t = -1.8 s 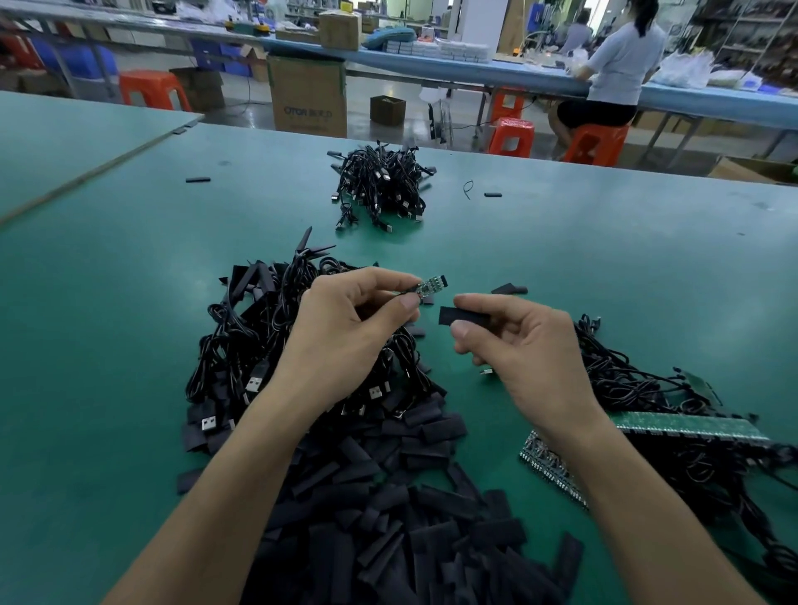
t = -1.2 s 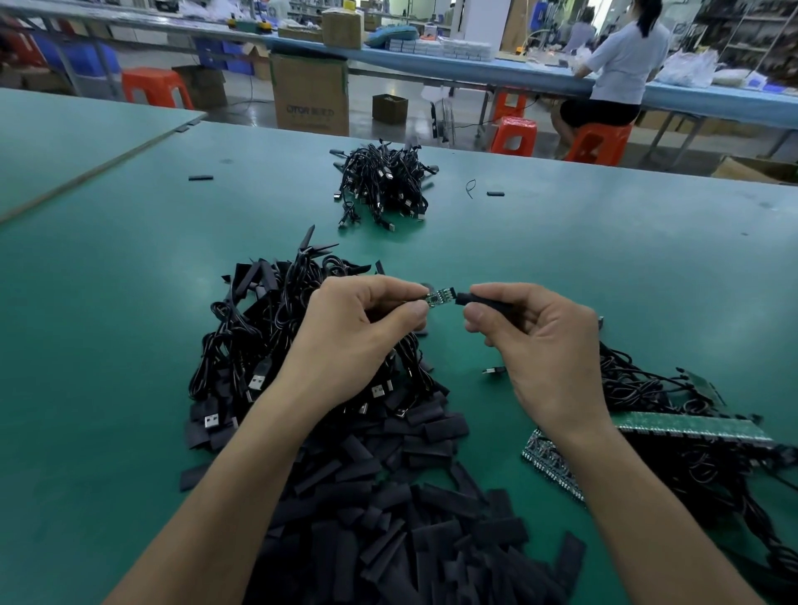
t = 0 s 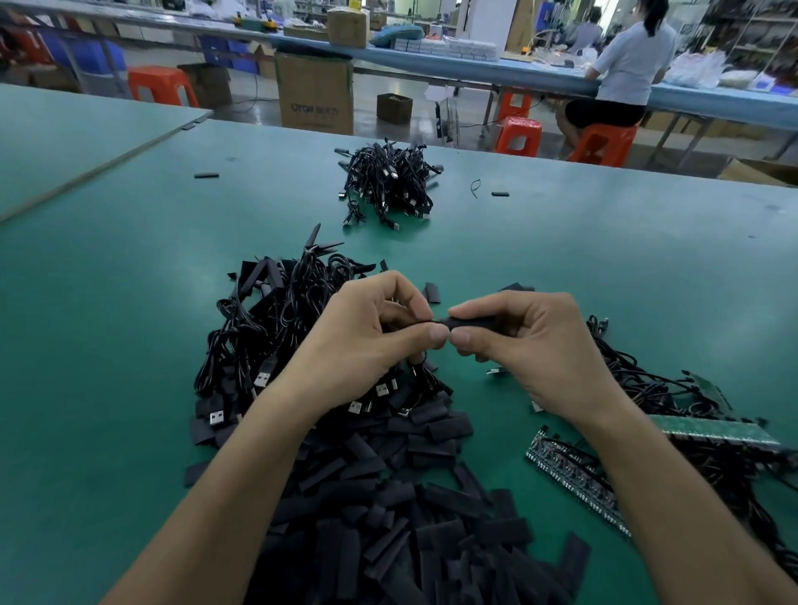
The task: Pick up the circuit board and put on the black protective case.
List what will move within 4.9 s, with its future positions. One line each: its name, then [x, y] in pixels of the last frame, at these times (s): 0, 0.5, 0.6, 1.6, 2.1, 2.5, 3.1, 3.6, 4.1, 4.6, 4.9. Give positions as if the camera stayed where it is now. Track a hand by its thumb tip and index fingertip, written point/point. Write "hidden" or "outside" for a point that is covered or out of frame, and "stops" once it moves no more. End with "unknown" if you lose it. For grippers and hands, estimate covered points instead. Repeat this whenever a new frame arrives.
small circuit board with USB cable: [435, 323] [447, 323] [445, 324] [443, 313] [441, 309] [402, 262] [336, 274] hidden hidden hidden hidden
black protective sleeve: [474, 324] [481, 326] [479, 325] [469, 297] [473, 295] [449, 237] [319, 230] stops
small circuit board with USB cable: hidden hidden hidden hidden hidden hidden [414, 260] [399, 234] [410, 261] [444, 273] [477, 254]
left hand: [440, 333]/[420, 323] [436, 325]/[432, 339] [436, 329]/[432, 340] [437, 320]/[440, 333] [438, 314]/[443, 324] [415, 287]/[389, 257] [366, 276]/[353, 248] [391, 256]/[396, 267] [416, 300]/[403, 286] [431, 332]/[414, 375] [431, 318]/[410, 341]
right hand: [450, 336]/[451, 314] [462, 337]/[461, 309] [454, 337]/[454, 309] [466, 309]/[485, 266] [461, 292]/[486, 277] [494, 255]/[502, 240] [416, 328]/[422, 307] [426, 350]/[424, 309] [436, 368]/[438, 331] [454, 328]/[444, 324] [473, 308]/[448, 322]

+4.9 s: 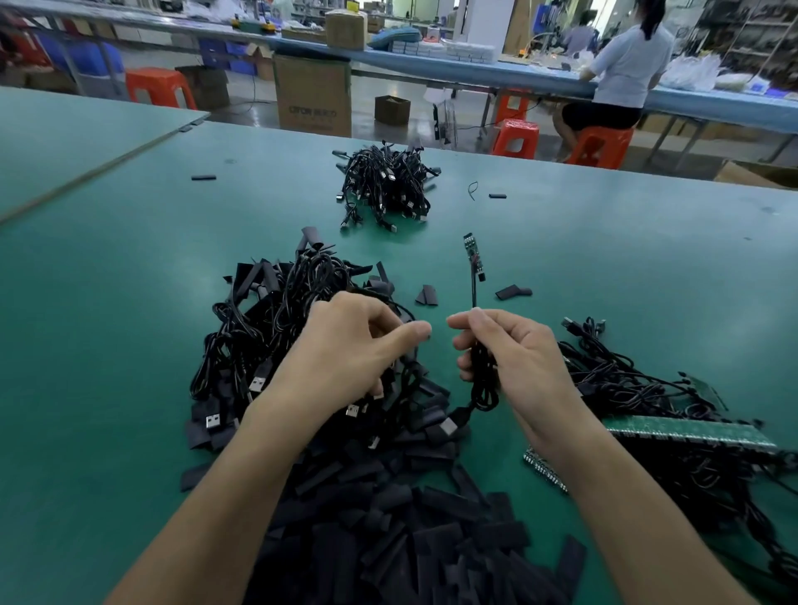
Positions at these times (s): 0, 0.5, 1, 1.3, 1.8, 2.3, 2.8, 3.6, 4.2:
small circuit board with USB cable: [474, 257] [402, 262] [304, 206] [310, 205] [351, 238] [411, 287] [430, 293] [432, 307] [435, 312]
left hand: [428, 321]/[406, 344] [411, 282]/[413, 291] [319, 217]/[321, 247] [322, 208]/[322, 252] [365, 235]/[351, 242] [405, 296]/[409, 270] [422, 301]/[419, 295] [431, 318]/[427, 307] [432, 319]/[428, 316]
right hand: [470, 310]/[444, 324] [418, 323]/[400, 344] [422, 354]/[415, 362] [375, 451]/[372, 426] [376, 415]/[372, 415] [450, 312]/[447, 294] [450, 307]/[452, 280] [446, 315]/[452, 289] [447, 320]/[455, 298]

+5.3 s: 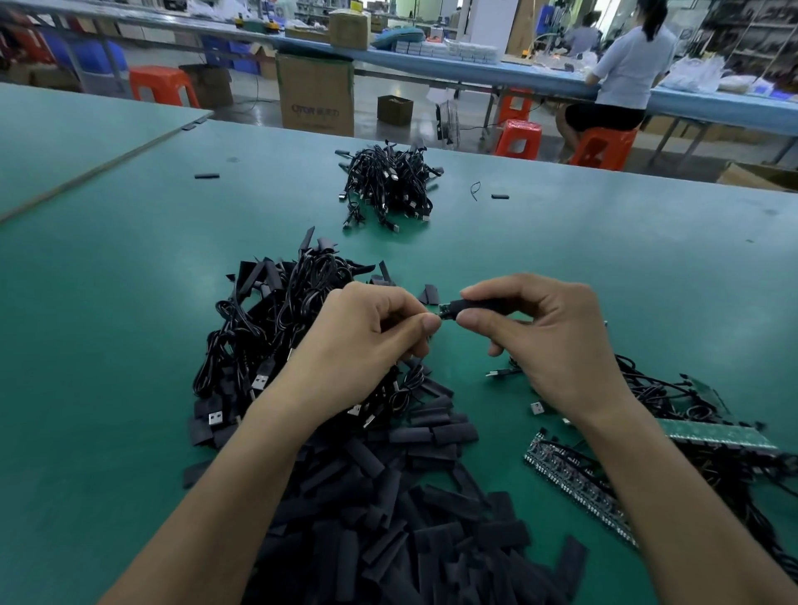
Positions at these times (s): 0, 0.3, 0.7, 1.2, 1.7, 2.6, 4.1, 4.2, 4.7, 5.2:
small circuit board with USB cable: [443, 312] [445, 315] [443, 321] [428, 305] [446, 286] [319, 280] hidden hidden hidden hidden
black protective sleeve: [480, 307] [487, 315] [480, 321] [452, 286] [492, 258] hidden hidden hidden hidden hidden
small circuit board with USB cable: hidden hidden hidden hidden hidden hidden [429, 335] [429, 333] [506, 300] [553, 266]
small circuit board with USB cable: hidden hidden hidden hidden hidden hidden [439, 338] [438, 335] [514, 296] [563, 268]
small circuit board with USB cable: hidden hidden hidden hidden hidden hidden [447, 341] [446, 338] [520, 300] [574, 274]
left hand: [432, 317]/[430, 336] [432, 317]/[430, 339] [438, 323]/[438, 342] [427, 309]/[436, 326] [446, 342]/[441, 325] [308, 286]/[305, 260] [431, 360]/[457, 305] [423, 352]/[456, 324] [413, 282]/[422, 283] [435, 321]/[430, 261]
right hand: [454, 315]/[462, 294] [457, 320]/[456, 303] [446, 324]/[443, 303] [455, 286]/[467, 248] [486, 258]/[505, 242] [506, 404]/[503, 373] [419, 345]/[417, 320] [423, 340]/[416, 319] [499, 306]/[508, 302] [552, 275]/[560, 282]

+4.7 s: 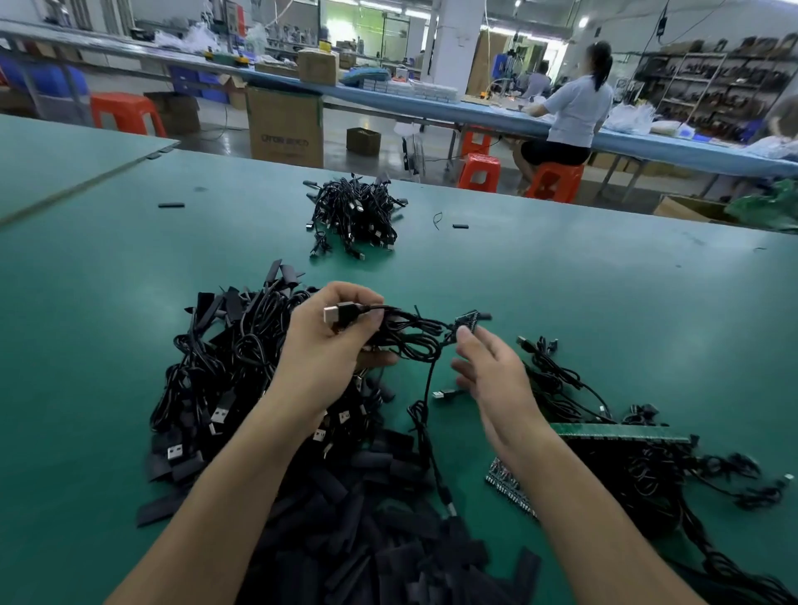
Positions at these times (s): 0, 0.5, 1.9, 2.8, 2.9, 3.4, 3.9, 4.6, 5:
small circuit board with USB cable: [461, 327] [502, 295] [382, 315] [301, 247] [309, 246] [358, 263] [371, 275] [397, 310] [407, 320]
black protective sleeve: hidden hidden hidden hidden hidden hidden hidden [430, 346] [452, 330]
small circuit board with USB cable: [468, 323] [509, 297] [438, 296] [378, 379] [389, 391] [447, 463] stops
small circuit board with USB cable: [473, 327] [519, 302] [446, 296] [384, 383] [394, 396] [452, 473] stops
left hand: [375, 312]/[382, 313] [394, 349]/[389, 293] [386, 306]/[386, 313] [297, 259]/[319, 223] [304, 264]/[312, 216] [348, 278]/[352, 262] [364, 289]/[357, 268] [388, 322]/[386, 310] [394, 332]/[394, 318]
right hand: [456, 333]/[465, 328] [501, 303]/[509, 310] [438, 304]/[430, 305] [377, 389]/[404, 389] [351, 395]/[395, 424] [319, 484]/[332, 479] [321, 479]/[323, 473] [412, 348]/[422, 328] [434, 334]/[442, 311]

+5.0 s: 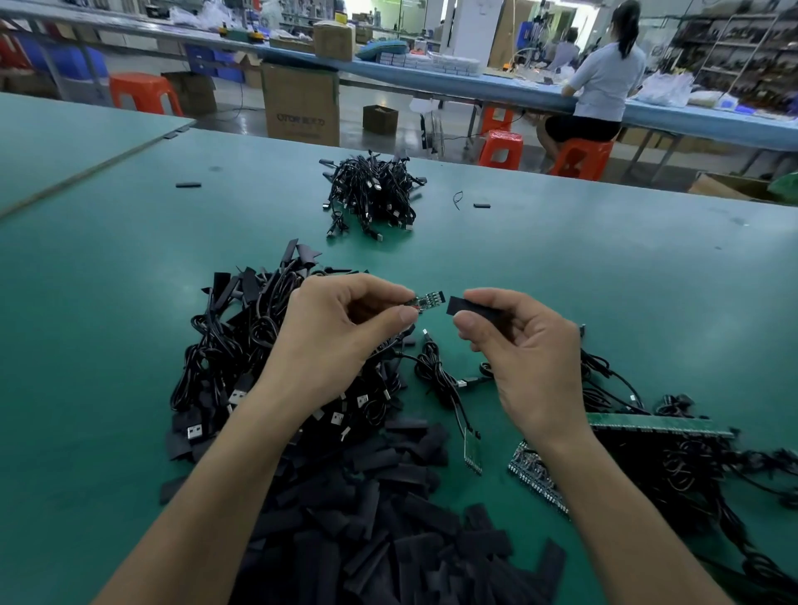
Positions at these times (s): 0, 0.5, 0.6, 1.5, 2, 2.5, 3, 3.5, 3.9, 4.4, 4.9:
small circuit board with USB cable: [428, 301] [431, 304] [429, 304] [422, 327] [429, 325] [427, 326] [417, 302] [441, 296] [322, 258] [297, 291] hidden
black protective sleeve: [476, 312] [473, 310] [473, 309] [456, 324] [470, 324] [463, 324] [442, 292] [500, 258] [250, 221] hidden hidden
small circuit board with USB cable: [470, 449] [470, 449] [470, 449] [470, 449] [470, 449] [470, 449] [470, 449] [470, 449] [470, 449] [477, 389] [406, 304]
small circuit board with USB cable: [475, 459] [475, 459] [475, 459] [475, 459] [475, 459] [475, 459] [475, 459] [475, 459] [475, 459] [449, 379] [424, 303]
left hand: [414, 314]/[415, 298] [417, 316]/[417, 302] [418, 316]/[417, 306] [427, 337]/[417, 317] [420, 322]/[416, 317] [419, 330]/[425, 338] [412, 314]/[419, 317] [419, 361]/[410, 341] [315, 224]/[326, 251] [289, 268]/[270, 261] [441, 327]/[426, 300]
right hand: [457, 316]/[465, 292] [453, 308]/[460, 292] [450, 310]/[460, 288] [440, 332]/[436, 305] [442, 325]/[444, 311] [435, 328]/[439, 302] [441, 309]/[464, 261] [496, 255]/[515, 244] [439, 359]/[446, 319] [462, 403]/[440, 347] [414, 317]/[434, 306]

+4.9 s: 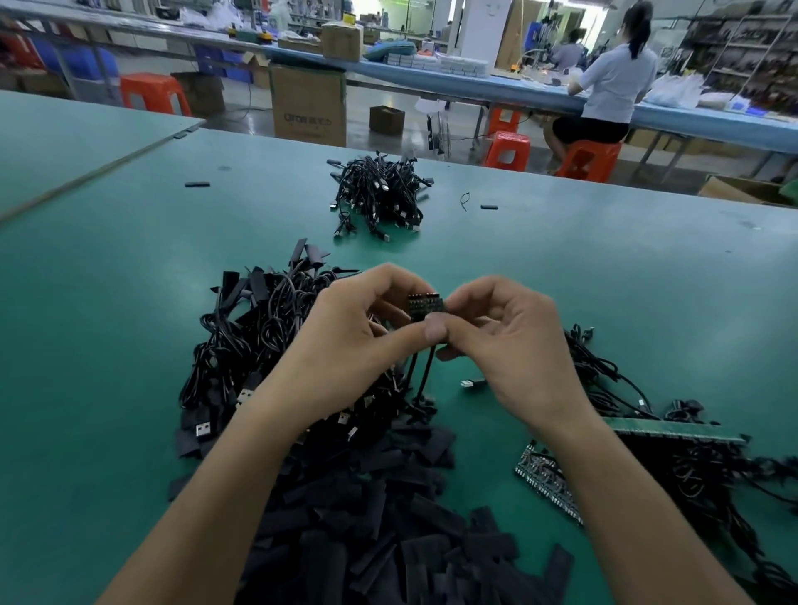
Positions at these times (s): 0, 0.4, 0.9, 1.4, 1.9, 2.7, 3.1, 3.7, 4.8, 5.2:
small circuit board with USB cable: [418, 306] [418, 308] [397, 291] [363, 233] [383, 240] [398, 254] [398, 263] [417, 273] [435, 307] [422, 335]
small circuit board with USB cable: [434, 304] [434, 306] [457, 292] [415, 370] [374, 446] stops
black protective sleeve: hidden hidden hidden hidden hidden [392, 403] [420, 326] [445, 328] [489, 307] [472, 333]
left hand: [451, 328]/[436, 301] [434, 324]/[417, 317] [410, 281]/[408, 293] [352, 220]/[381, 249] [373, 254]/[392, 218] [400, 273]/[397, 251] [399, 281]/[397, 257] [420, 297]/[411, 273] [431, 324]/[442, 296] [432, 346]/[424, 309]
right hand: [423, 318]/[443, 307] [437, 318]/[431, 320] [455, 296]/[450, 299] [466, 288]/[469, 287] [369, 458]/[362, 430] [395, 403]/[403, 401] [429, 351]/[446, 347] [414, 336]/[420, 304] [467, 311]/[469, 271] [447, 343]/[437, 314]

